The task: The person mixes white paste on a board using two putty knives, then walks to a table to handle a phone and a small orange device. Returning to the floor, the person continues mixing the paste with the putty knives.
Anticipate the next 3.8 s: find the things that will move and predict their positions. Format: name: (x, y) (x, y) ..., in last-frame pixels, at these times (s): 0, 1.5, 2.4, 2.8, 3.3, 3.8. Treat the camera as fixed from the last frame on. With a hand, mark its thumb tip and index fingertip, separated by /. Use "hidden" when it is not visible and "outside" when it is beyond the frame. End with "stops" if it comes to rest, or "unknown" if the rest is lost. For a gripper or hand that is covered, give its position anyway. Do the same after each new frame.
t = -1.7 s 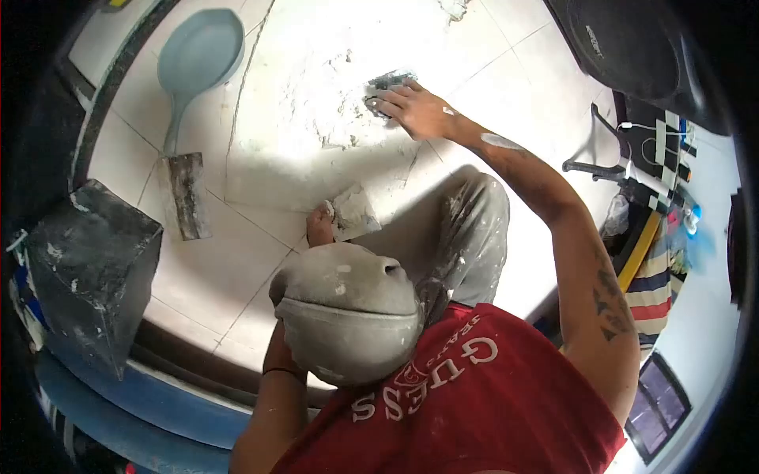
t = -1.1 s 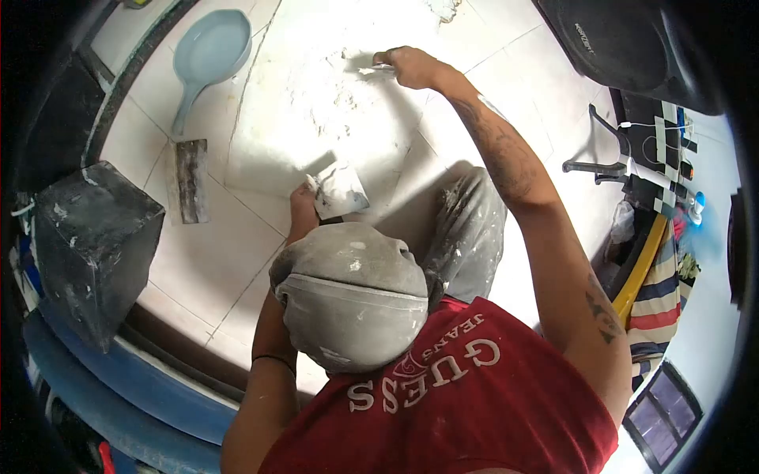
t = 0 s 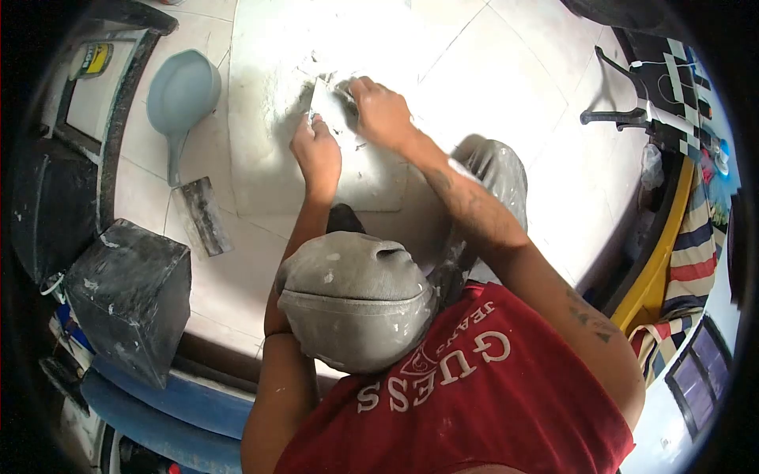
dark steel putty knife: (346, 97) (344, 41) (347, 68) (299, 66) (313, 58) (323, 62)
pale paste-coated putty knife: (326, 107) (280, 188) stops
left hand: (316, 118)/(321, 116) (240, 200)/(230, 204) (234, 206)/(227, 213) (236, 202)/(227, 210) (238, 206)/(229, 215) (236, 200)/(228, 211)
right hand: (369, 109)/(357, 92) (368, 36)/(346, 31) (369, 60)/(346, 58) (317, 67)/(308, 68) (327, 59)/(311, 62) (328, 82)/(324, 82)

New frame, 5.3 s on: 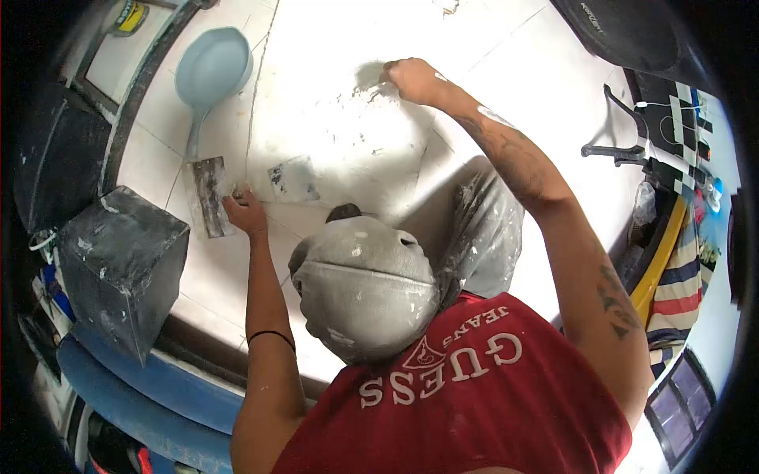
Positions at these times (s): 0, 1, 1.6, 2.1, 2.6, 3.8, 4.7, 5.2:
dark steel putty knife: (387, 76) (408, 125) (377, 105) (409, 109) (393, 103) (397, 125) (396, 85) (407, 99)
pale paste-coated putty knife: (293, 180) (297, 187) (370, 104) (354, 97) (359, 95) (360, 129) (366, 94) (333, 97)
left hand: (245, 187)/(233, 194) (292, 189)/(287, 183) (376, 124)/(364, 105) (354, 108)/(345, 85) (356, 97)/(357, 83) (350, 133)/(357, 136) (353, 102)/(355, 93) (335, 109)/(330, 101)
right hand: (399, 83)/(391, 82) (411, 128)/(406, 108) (389, 124)/(395, 104) (442, 114)/(440, 116) (425, 104)/(423, 101) (436, 141)/(419, 126) (420, 98)/(415, 99) (420, 107)/(432, 99)

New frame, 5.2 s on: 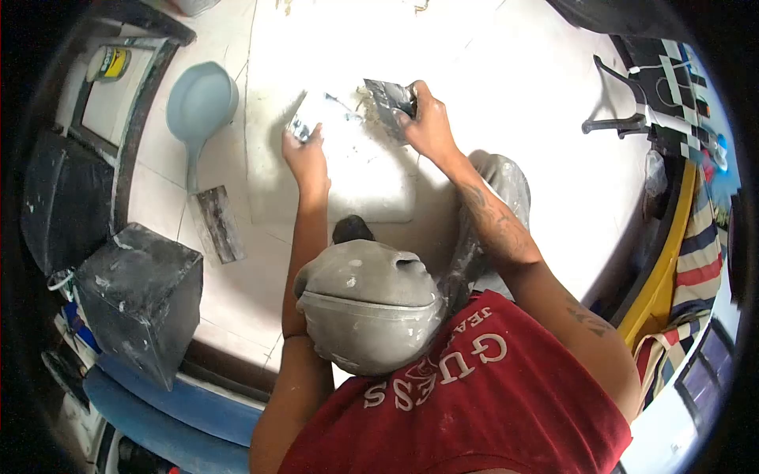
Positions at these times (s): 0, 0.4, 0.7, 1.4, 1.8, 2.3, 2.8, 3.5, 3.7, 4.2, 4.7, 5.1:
dark steel putty knife: (390, 104) (380, 90) stops
pale paste-coated putty knife: (318, 114) (320, 180) (320, 180) (320, 180) (320, 180) (320, 180) (320, 180) (320, 180) (320, 180) hidden hidden hidden
left hand: (318, 127)/(312, 120) (331, 195)/(327, 191) (400, 263)/(397, 256) outside (678, 434)/(694, 411) unknown
right hand: (401, 110)/(412, 101) (439, 124)/(455, 103) (528, 237)/(528, 227) (647, 392)/(640, 379) (613, 405)/(611, 408) unknown

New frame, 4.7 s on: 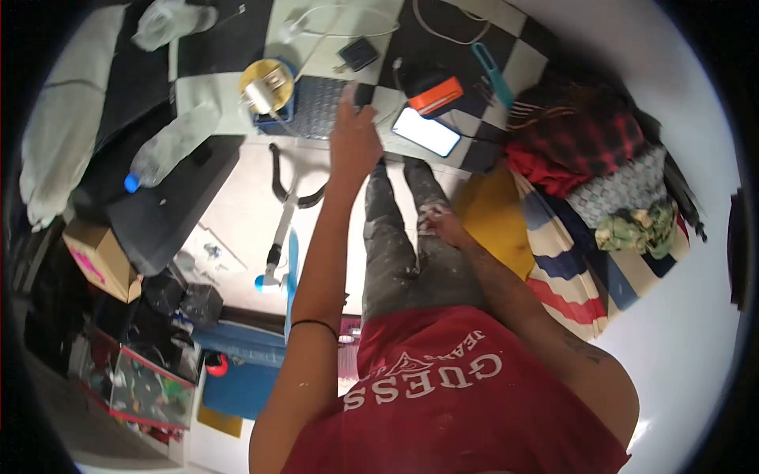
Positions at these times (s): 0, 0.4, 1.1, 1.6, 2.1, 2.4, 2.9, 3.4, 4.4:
white charger with cable: (289, 31) (289, 31) (285, 22) (262, 80) (261, 87) (267, 83) (281, 70) (270, 83) (269, 80)
left hand: (369, 122)/(373, 112) (359, 137)/(359, 124) (289, 34)/(286, 24) (271, 88)/(264, 66) (273, 94)/(261, 77) (273, 95)/(265, 79) (281, 81)/(274, 73) (271, 95)/(266, 80) (392, 46)/(380, 36)
right hand: (429, 212)/(422, 210) (428, 214)/(422, 210) (429, 215)/(423, 213) (428, 213)/(421, 210) (426, 213)/(420, 212) (425, 215)/(419, 213) (420, 212)/(415, 210) (426, 216)/(422, 213) (438, 145)/(485, 114)

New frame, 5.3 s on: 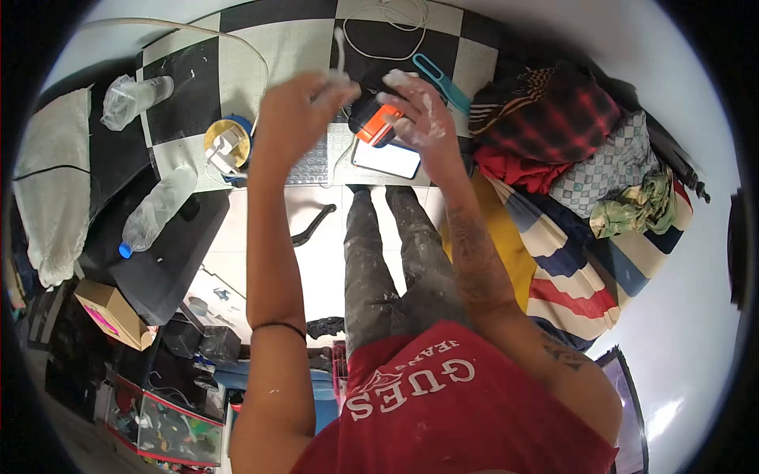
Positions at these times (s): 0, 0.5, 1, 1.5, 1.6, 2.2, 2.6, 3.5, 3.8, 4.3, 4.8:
small orange and black device: (376, 121) (376, 121) (376, 121) (363, 121) (366, 122) (380, 146) (379, 161) (375, 181) (362, 131) (346, 111) (380, 108)
left hand: (349, 92)/(335, 88) (348, 198)/(345, 189) (319, 173)/(329, 165) (335, 139)/(335, 136) (336, 142)/(336, 138) (334, 174)/(334, 152) (324, 192)/(324, 166) (327, 186)/(338, 174) (289, 176)/(276, 145) (355, 338)/(347, 327) (352, 430)/(347, 429)
right hand: (392, 121)/(399, 80) (387, 139)/(367, 141) (363, 184)/(361, 183) (351, 145)/(374, 88) (353, 143)/(375, 89) (376, 177)/(369, 118) (373, 201)/(356, 141) (385, 208)/(339, 159) (370, 156)/(336, 105) (360, 153)/(328, 109) (426, 273)/(443, 249)

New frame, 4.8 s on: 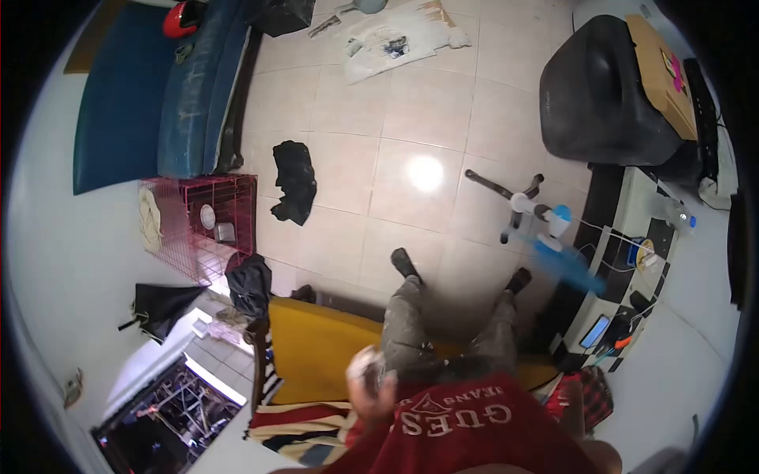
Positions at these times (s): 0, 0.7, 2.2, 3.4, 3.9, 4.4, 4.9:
dark steel putty knife: (396, 47) (396, 47) (407, 49) (372, 24) (374, 31) (376, 31) (367, 34)
pale paste-coated putty knife: (352, 47) (352, 47) (355, 40) (370, 30) (360, 31) stops
left hand: (391, 375)/(369, 355) (205, 55)/(193, 46) (346, 45)/(345, 45) (369, 29)/(367, 31) (356, 28)/(359, 29) (357, 29)/(361, 29) (353, 36)/(354, 31)
right hand: (571, 375)/(571, 377) (396, 168)/(403, 171) (406, 52)/(409, 54) (369, 28)/(370, 26) (373, 36)/(374, 28) (379, 36)/(377, 28) (372, 39)/(368, 31)

